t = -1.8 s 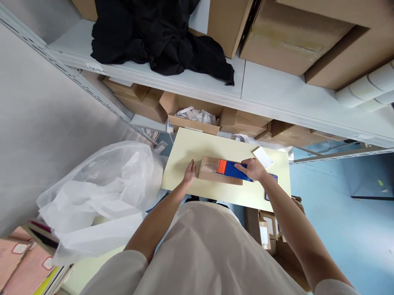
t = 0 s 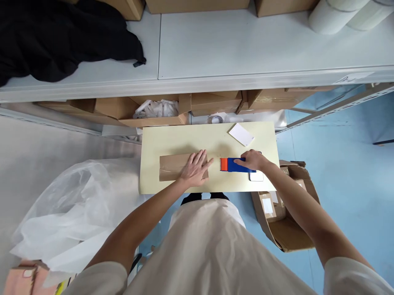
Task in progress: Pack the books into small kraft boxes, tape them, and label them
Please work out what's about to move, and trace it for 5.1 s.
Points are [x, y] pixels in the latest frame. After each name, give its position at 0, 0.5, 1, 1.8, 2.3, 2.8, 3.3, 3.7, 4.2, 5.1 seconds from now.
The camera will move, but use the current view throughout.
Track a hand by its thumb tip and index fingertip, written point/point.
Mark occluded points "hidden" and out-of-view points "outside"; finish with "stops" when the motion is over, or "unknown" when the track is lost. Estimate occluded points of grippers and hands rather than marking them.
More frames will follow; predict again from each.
blue and orange tape dispenser: [236, 165] [225, 164] [235, 167] [234, 168] [234, 168] [234, 168] [235, 168] [229, 168] [231, 176] [231, 168]
left hand: [208, 179]/[213, 159] [208, 184]/[212, 168] [174, 175]/[155, 158] [166, 174]/[165, 161] [168, 164]/[169, 159] [170, 163]/[165, 148] [200, 181]/[207, 154] [209, 166]/[206, 147] [227, 164]/[225, 163] [222, 154]/[218, 154]
right hand: [234, 162]/[243, 165] [219, 161]/[227, 164] [229, 175]/[231, 172] [201, 174]/[204, 160] [204, 159]/[206, 155] [208, 165]/[213, 158] [224, 173]/[229, 171] [230, 177]/[233, 178] [237, 184]/[240, 184] [235, 171]/[233, 179]

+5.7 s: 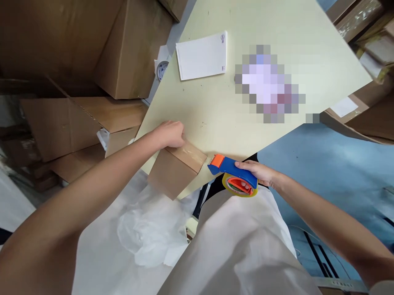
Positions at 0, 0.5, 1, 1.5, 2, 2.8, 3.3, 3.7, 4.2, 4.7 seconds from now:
small kraft box: [175, 168] [176, 172] [174, 178] [175, 169] [176, 172] [173, 166] [169, 164] [169, 162] [171, 169] [169, 168]
blue and orange tape dispenser: [235, 175] [230, 176] [224, 178] [198, 154] [206, 156] [215, 165] [202, 148] [225, 178] [181, 137] [210, 160]
left hand: [181, 145]/[183, 137] [180, 149]/[184, 144] [184, 170]/[191, 151] [166, 158]/[163, 141] [172, 156]/[170, 144] [148, 158]/[143, 149] [161, 157]/[158, 150] [158, 156]/[155, 149] [171, 170]/[142, 149] [171, 168]/[141, 145]
right hand: [235, 164]/[231, 173] [229, 165]/[223, 170] [224, 167]/[218, 168] [197, 140]/[192, 146] [201, 140]/[197, 150] [213, 150]/[209, 163] [193, 139]/[196, 148] [226, 163]/[219, 173] [171, 125]/[173, 134] [208, 151]/[208, 161]

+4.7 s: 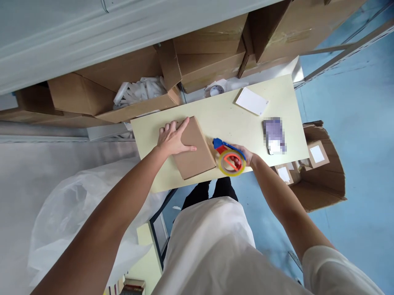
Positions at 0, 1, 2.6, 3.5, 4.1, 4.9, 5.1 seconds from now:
small kraft box: [190, 149] [181, 141] [183, 158] [187, 154] [192, 155] [194, 152] [199, 153]
blue and orange tape dispenser: [230, 157] [220, 134] hidden outside outside outside outside
left hand: [195, 149]/[186, 118] [199, 149]/[186, 121] [197, 172]/[200, 142] [181, 170]/[168, 152] [188, 167]/[167, 149] [181, 177]/[174, 162] [175, 170]/[172, 159]
right hand: [231, 151]/[226, 158] [220, 122]/[215, 130] unknown

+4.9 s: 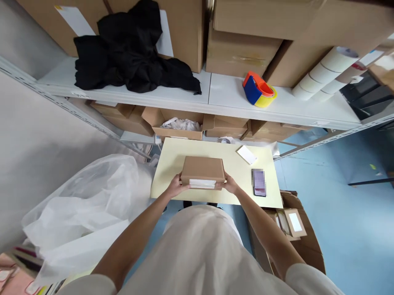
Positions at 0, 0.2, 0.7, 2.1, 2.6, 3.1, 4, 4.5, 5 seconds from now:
white adhesive label: [247, 154] [247, 154] [247, 154] [248, 153] [248, 152] [249, 147] [242, 151] [237, 147] [237, 154]
left hand: [190, 185]/[187, 174] [190, 176]/[188, 170] [192, 173]/[188, 169] [234, 154]/[232, 152] [241, 153]/[237, 153] [241, 144]/[240, 144] [246, 149]/[244, 152] [241, 141]/[238, 143] [240, 145]/[238, 149]
right hand: [216, 185]/[217, 169] [224, 173]/[223, 173] [222, 172]/[224, 168] [244, 161]/[242, 157] [247, 158]/[246, 161] [250, 155]/[254, 146] [249, 155]/[247, 152] [254, 158]/[249, 156] [255, 157]/[249, 154]

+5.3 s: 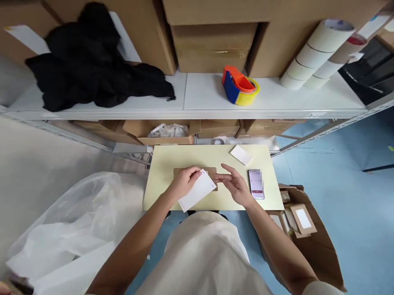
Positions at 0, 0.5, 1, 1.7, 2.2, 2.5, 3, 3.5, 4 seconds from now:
white adhesive label: [197, 190] [161, 217] [160, 223] [186, 197] [186, 200] [188, 197] [189, 188] [190, 200] [187, 201]
left hand: [201, 173]/[204, 177] [166, 195]/[173, 194] [167, 202]/[174, 199] [169, 198]/[168, 189] [184, 206]/[182, 196] [187, 204]/[183, 197] [190, 201]/[183, 193] [191, 203]/[186, 198] [190, 204]/[182, 194]
right hand: [224, 181]/[221, 166] [193, 214]/[196, 185] [183, 231]/[192, 195] [201, 196]/[205, 185] [188, 205]/[186, 199] [190, 205]/[186, 201] [192, 204]/[187, 202] [193, 208]/[187, 205] [190, 210]/[184, 205]

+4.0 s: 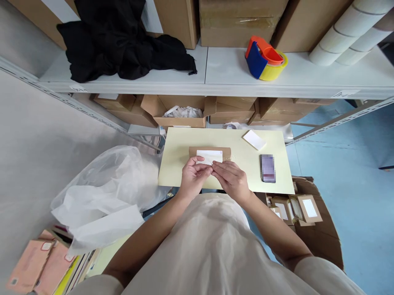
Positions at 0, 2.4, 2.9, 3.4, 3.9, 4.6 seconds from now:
white adhesive label: [210, 166] [222, 154] [222, 159] [217, 170] [210, 163] [209, 158]
left hand: [214, 169]/[204, 161] [196, 121]/[192, 115] [211, 165]/[213, 166] [202, 171]/[201, 174] [197, 165]/[196, 168] [198, 159]/[192, 153]
right hand: [213, 174]/[208, 169] [232, 158]/[231, 162] [221, 168]/[221, 165] [233, 167]/[233, 171] [222, 160]/[223, 166] [220, 156]/[222, 159]

